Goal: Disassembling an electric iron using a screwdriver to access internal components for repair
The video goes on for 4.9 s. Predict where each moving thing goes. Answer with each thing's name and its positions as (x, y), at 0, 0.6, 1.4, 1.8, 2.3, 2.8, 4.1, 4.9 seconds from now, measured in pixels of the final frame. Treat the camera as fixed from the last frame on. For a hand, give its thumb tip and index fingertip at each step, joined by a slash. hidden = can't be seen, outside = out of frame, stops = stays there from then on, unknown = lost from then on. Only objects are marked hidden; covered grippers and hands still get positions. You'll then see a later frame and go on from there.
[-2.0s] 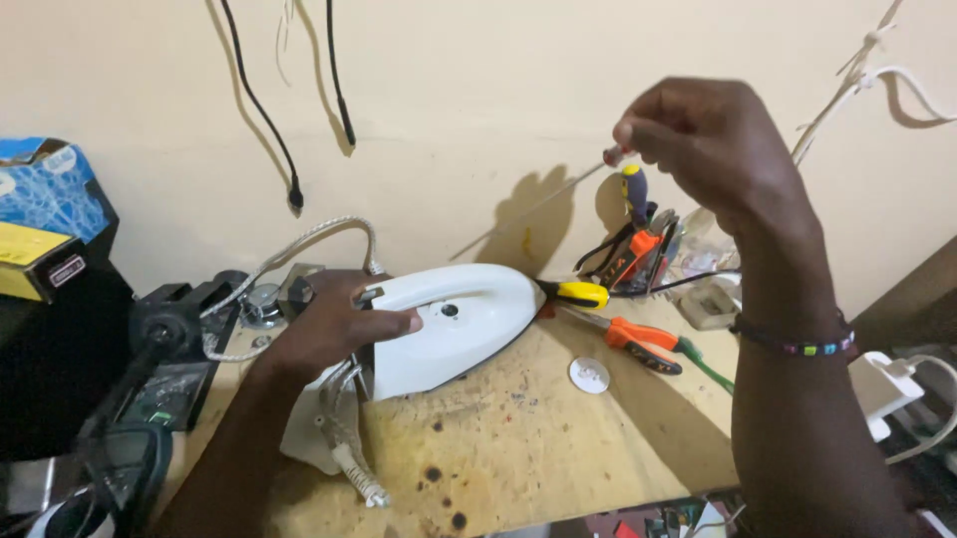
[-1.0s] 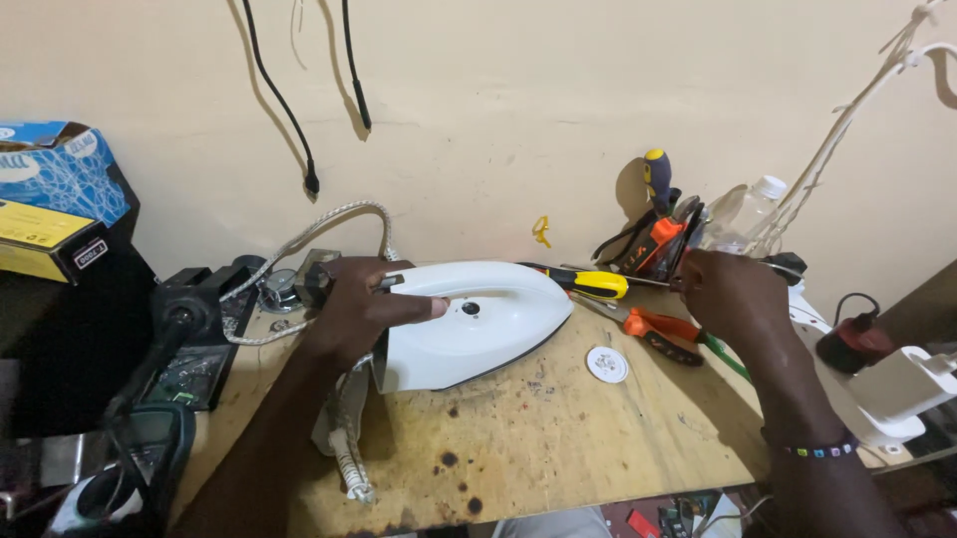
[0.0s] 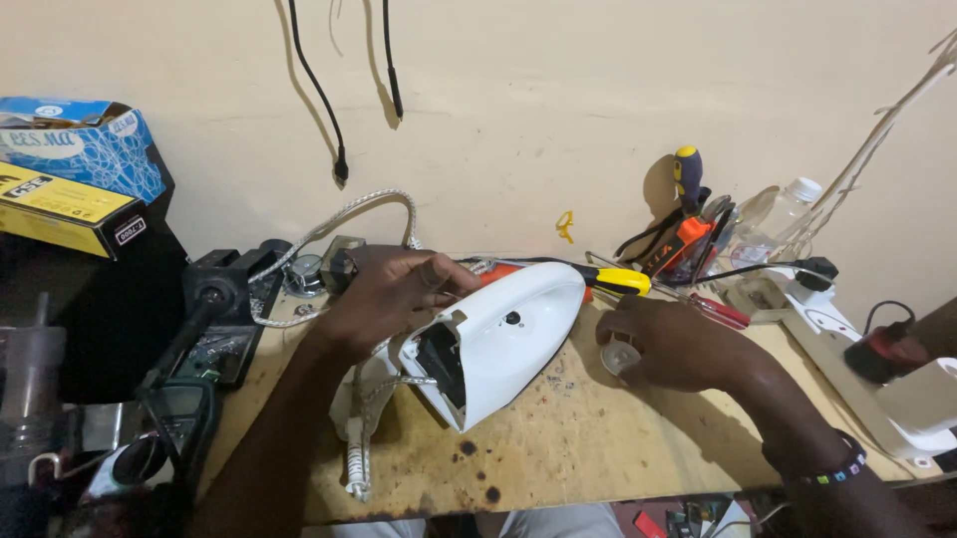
round white dial knob: (619, 356) (516, 204) (509, 209) (524, 209) (583, 232) (555, 303) (522, 302) (515, 304)
left hand: (450, 256)/(478, 283) (488, 214)/(490, 203) (493, 213)/(501, 211) (501, 224)/(508, 216) (500, 234)/(505, 226) (506, 272)/(519, 266) (496, 292)/(510, 287) (510, 304)/(525, 295)
right hand: (617, 369)/(598, 338) (516, 238)/(525, 190) (530, 206)/(512, 209) (538, 215)/(528, 205) (577, 243)/(564, 225) (560, 318)/(547, 297) (537, 306)/(535, 298) (529, 316)/(526, 300)

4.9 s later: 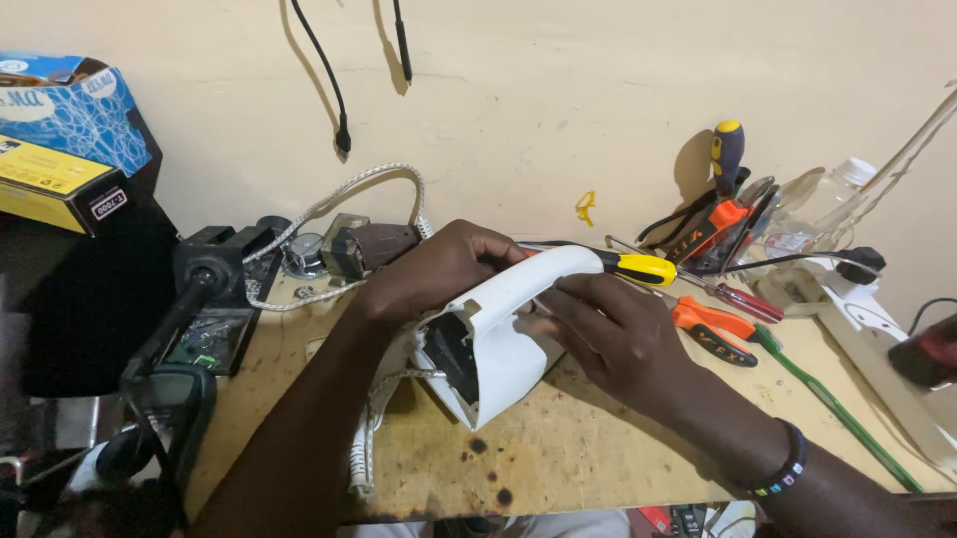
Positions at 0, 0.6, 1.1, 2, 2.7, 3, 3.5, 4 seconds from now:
left hand: (527, 297)/(544, 287) (516, 297)/(536, 277) (507, 280)/(521, 275) (517, 287)/(530, 287) (520, 291)/(534, 279) (513, 288)/(525, 280) stops
right hand: (549, 312)/(546, 294) (555, 301)/(549, 294) (555, 301)/(551, 289) (563, 299)/(559, 288) (559, 303)/(548, 292) (558, 308)/(547, 300) (567, 306)/(550, 305) (584, 329)/(558, 331)

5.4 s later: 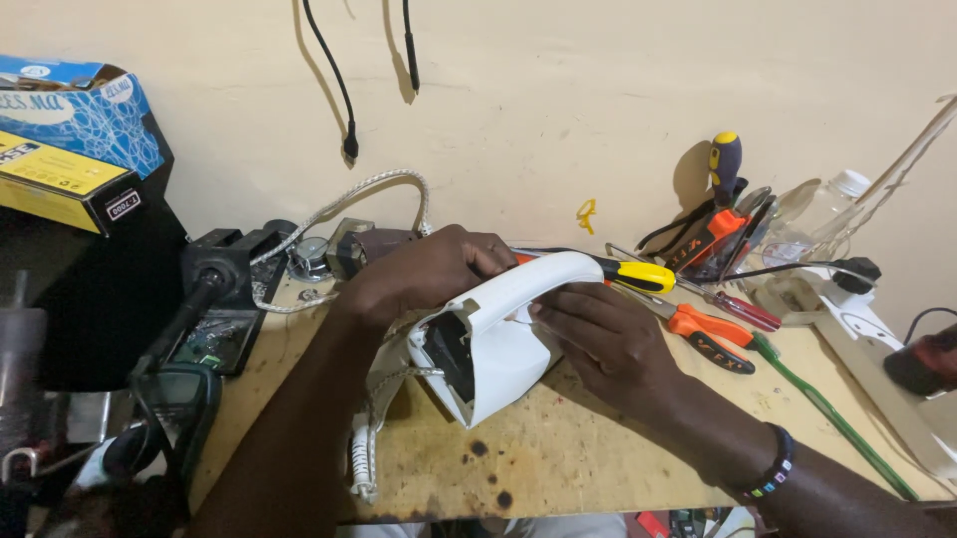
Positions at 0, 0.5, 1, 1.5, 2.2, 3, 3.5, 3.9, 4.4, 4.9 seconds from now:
white electric iron: (498, 333) (498, 333) (494, 337) (494, 335) (494, 336) (504, 345) (505, 356) (534, 357) stops
white braided power cord: (314, 218) (314, 218) (314, 218) (314, 218) (314, 218) (314, 218) (323, 297) (331, 295) (358, 293) (371, 295)
left hand: (513, 303)/(522, 291) (510, 300)/(523, 296) (499, 291)/(532, 290) (505, 290)/(524, 284) (509, 305)/(524, 293) (509, 308)/(534, 303) (465, 300)/(476, 312) (418, 306)/(430, 316) (445, 323)/(464, 335) (421, 376)/(439, 399)
right hand: (553, 326)/(537, 317) (546, 328)/(531, 320) (542, 331)/(530, 325) (534, 320)/(545, 308) (522, 325)/(529, 307) (558, 310)/(547, 304) (566, 299)/(536, 263) (586, 290)/(563, 281) (552, 273)/(532, 273) (555, 265)/(537, 267)

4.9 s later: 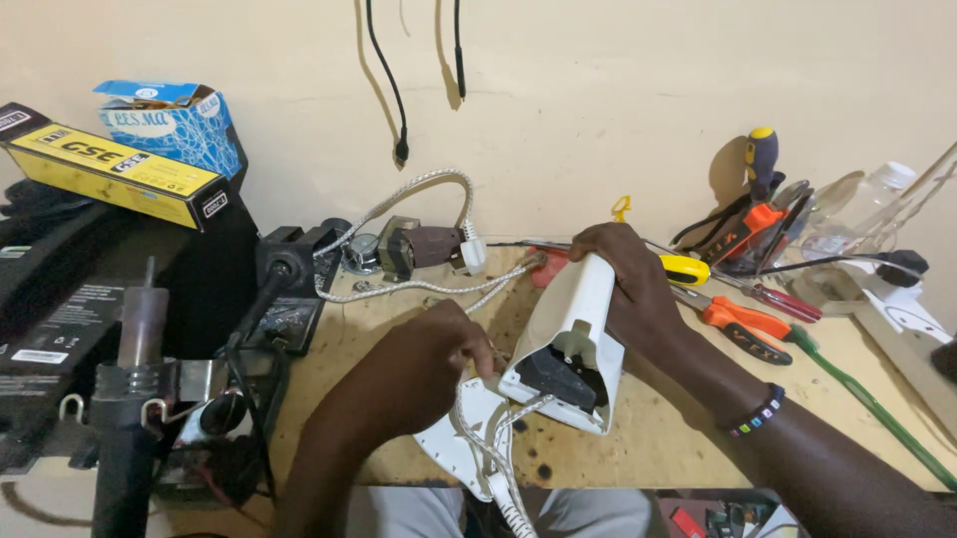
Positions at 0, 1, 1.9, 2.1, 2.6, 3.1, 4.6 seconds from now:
white electric iron: (570, 341) (581, 340) (579, 320) (575, 324) (570, 328) stops
white iron rear cover: (465, 438) (465, 438) (465, 438) (465, 438) (465, 438) (466, 469) (458, 448)
left hand: (463, 357)/(480, 377) (553, 399)/(570, 348) (555, 396)/(573, 336) (567, 395)/(572, 354) (545, 381)/(544, 306) (476, 445)/(507, 442) (471, 371)/(490, 367)
right hand: (586, 256)/(570, 258) (588, 269)/(575, 265) (583, 372)/(576, 355) (592, 385)/(572, 362) (548, 495)/(532, 475) (496, 512)/(480, 504) (510, 442)/(506, 413)

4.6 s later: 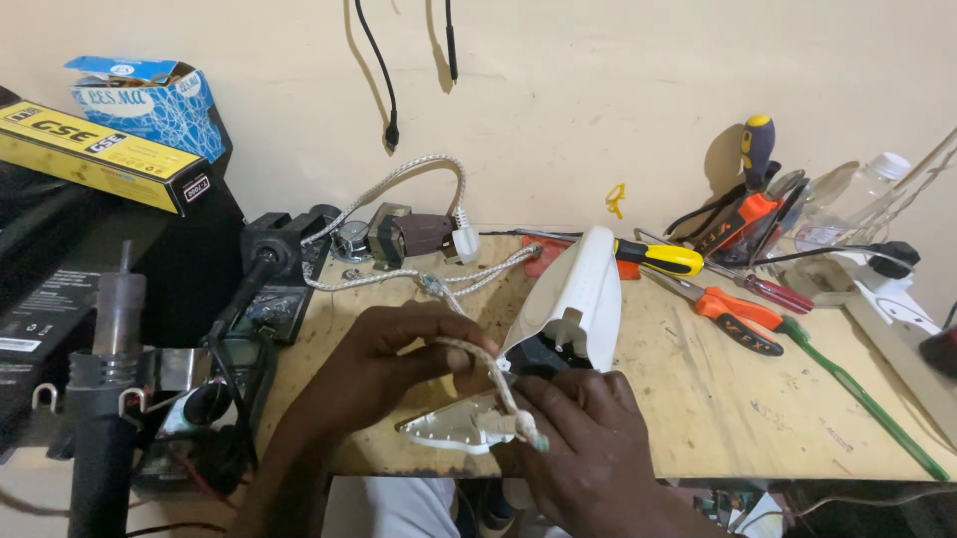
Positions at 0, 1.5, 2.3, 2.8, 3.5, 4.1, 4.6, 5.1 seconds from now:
white iron rear cover: (461, 426) (493, 422) (513, 376) (515, 357) (517, 353) (516, 351) (511, 343) (502, 348)
left hand: (470, 352)/(490, 348) (501, 352)/(515, 387) (524, 404)/(529, 378) (531, 367)/(511, 313) (556, 356)/(543, 325) (549, 361)/(541, 318) (542, 358)/(534, 330) (550, 356)/(535, 328)
right hand: (510, 424)/(505, 395) (551, 393)/(568, 360) (560, 398)/(574, 369) (581, 390)/(575, 371) (576, 391)/(579, 367) (613, 407)/(573, 332) (594, 378)/(574, 330) (605, 382)/(573, 335)

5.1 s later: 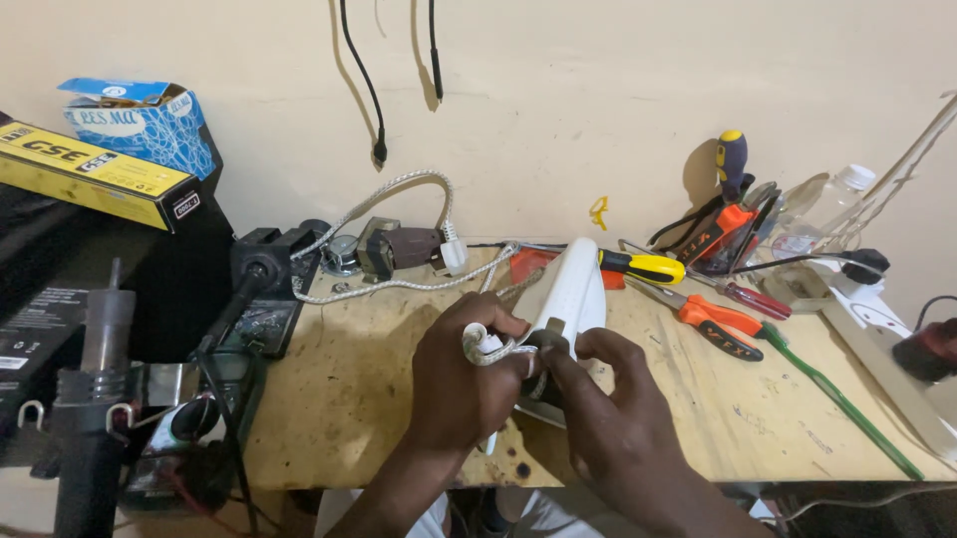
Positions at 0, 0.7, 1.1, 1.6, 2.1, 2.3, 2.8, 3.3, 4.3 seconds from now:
white electric iron: (564, 314) (563, 316) (541, 311) (540, 306) (544, 309) (545, 306) (534, 308) (530, 306) (553, 319)
white iron rear cover: (486, 359) (494, 360) (502, 368) (501, 368) (502, 371) (504, 373) (460, 401) (422, 404) (525, 375)
left hand: (534, 365)/(518, 339) (533, 377)/(529, 340) (544, 373)/(526, 338) (540, 372)/(524, 340) (543, 374)/(527, 342) (537, 372)/(528, 343) (508, 389)/(527, 383) (513, 454)/(532, 383) (565, 394)/(576, 296)
right hand: (587, 390)/(555, 344) (583, 394)/(560, 369) (595, 375)/(576, 357) (581, 367)/(553, 346) (616, 387)/(589, 365) (589, 379)/(573, 354) (555, 363)/(561, 339) (577, 370)/(561, 350) (687, 268)/(676, 267)

